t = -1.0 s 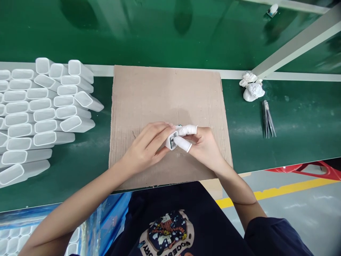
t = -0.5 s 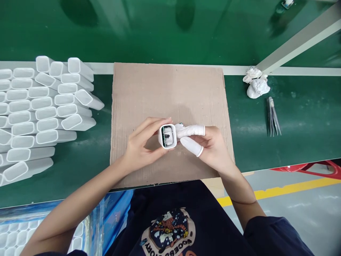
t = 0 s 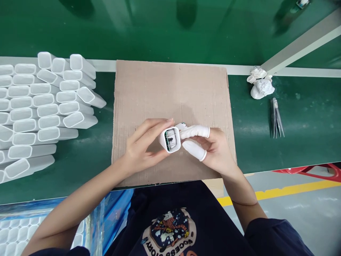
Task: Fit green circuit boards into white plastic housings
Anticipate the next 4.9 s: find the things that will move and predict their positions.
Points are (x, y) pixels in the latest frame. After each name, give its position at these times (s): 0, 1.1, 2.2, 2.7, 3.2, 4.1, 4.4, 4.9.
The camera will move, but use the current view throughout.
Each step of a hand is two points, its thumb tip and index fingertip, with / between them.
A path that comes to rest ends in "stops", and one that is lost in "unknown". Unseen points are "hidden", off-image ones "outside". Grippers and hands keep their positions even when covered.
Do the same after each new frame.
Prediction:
white plastic housing with circuit board: (170, 139) (205, 46) (263, 12) (263, 12) (263, 12) (263, 12) (263, 12) hidden
white plastic housing: (91, 97) (63, 103) (80, 97) hidden hidden (153, 149) (151, 145) (149, 147)
green circuit board: (182, 126) (182, 126) (180, 129) (188, 129) (187, 132) (182, 146) (181, 158) (168, 161)
left hand: (176, 144)/(180, 122) (89, 111)/(85, 102) (93, 105)/(77, 91) (104, 100)/(104, 99) (162, 137)/(146, 123) (166, 154)/(166, 134) (162, 150)/(166, 125) (163, 154)/(168, 125)
right hand: (182, 144)/(177, 140) (204, 48)/(207, 36) (178, 136)/(170, 126) (188, 136)/(182, 129) unknown

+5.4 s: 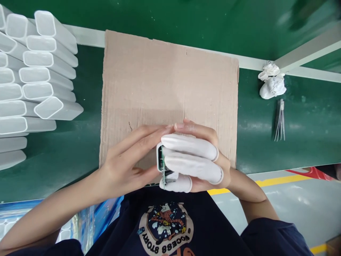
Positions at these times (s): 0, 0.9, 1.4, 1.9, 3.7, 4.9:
white plastic housing: (161, 157) (163, 151) (164, 153) (163, 153) (166, 150) (170, 138)
green circuit board: (167, 166) (170, 156) (175, 170) (172, 167) (165, 155) (171, 140)
left hand: (168, 157)/(183, 130) (172, 156)/(180, 132) (171, 158)/(177, 131) (172, 159)/(177, 133) (171, 152)/(177, 128) (165, 138)/(177, 127)
right hand: (160, 179)/(164, 163) (161, 168)/(160, 154) (168, 193)/(184, 164) (169, 186)/(177, 165) (158, 173)/(158, 136) (175, 136)/(168, 136)

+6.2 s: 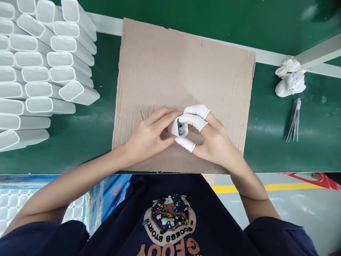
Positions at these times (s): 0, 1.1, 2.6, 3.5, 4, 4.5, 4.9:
white plastic housing: (79, 93) (79, 93) (59, 89) (167, 99) (164, 110) (164, 113) (170, 125)
green circuit board: hidden outside outside hidden hidden (189, 145) hidden
left hand: (176, 130)/(189, 115) (175, 140)/(194, 113) (69, 105)/(81, 96) (170, 110)/(165, 99) (172, 126)/(167, 101) (168, 127)/(169, 110) (173, 132)/(177, 108)
right hand: (179, 136)/(176, 124) (187, 150)/(186, 150) (233, 5)/outside unknown

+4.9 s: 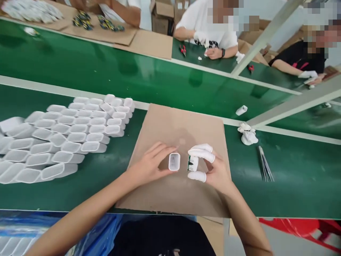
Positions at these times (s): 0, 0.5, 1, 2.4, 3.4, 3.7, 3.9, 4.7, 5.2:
white plastic housing: (174, 162) (164, 167) (179, 169) (181, 167) (179, 163) (180, 162) (180, 163) (180, 164) (179, 166)
green circuit board: (192, 163) (191, 162) (191, 175) (179, 190) (179, 171) (179, 168) stops
left hand: (175, 167)/(178, 151) (174, 176)/(167, 168) (181, 179)/(186, 162) (183, 180)/(186, 163) (180, 167)/(184, 161) (182, 170)/(185, 161) (180, 169)/(183, 160) (178, 164)/(180, 161) (179, 168)/(181, 164)
right hand: (187, 172)/(188, 153) (188, 181)/(194, 157) (189, 190)/(197, 167) (177, 199)/(179, 180) (176, 177)/(176, 154) (175, 176)/(175, 154) (180, 169)/(177, 158) (183, 170)/(175, 159) (183, 168)/(173, 161)

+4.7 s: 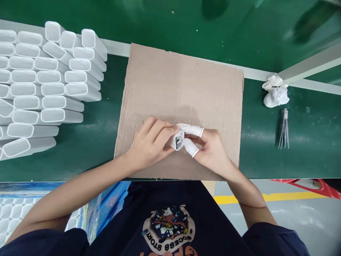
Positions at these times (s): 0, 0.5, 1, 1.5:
white plastic housing: (177, 140) (176, 142) (175, 131) (207, 37)
left hand: (176, 135)/(178, 131) (177, 139)/(180, 135) (176, 135)/(176, 125) (167, 125)/(163, 121)
right hand: (183, 142)/(172, 129) (184, 140)/(170, 132) (174, 135)/(173, 119) (198, 35)/(205, 26)

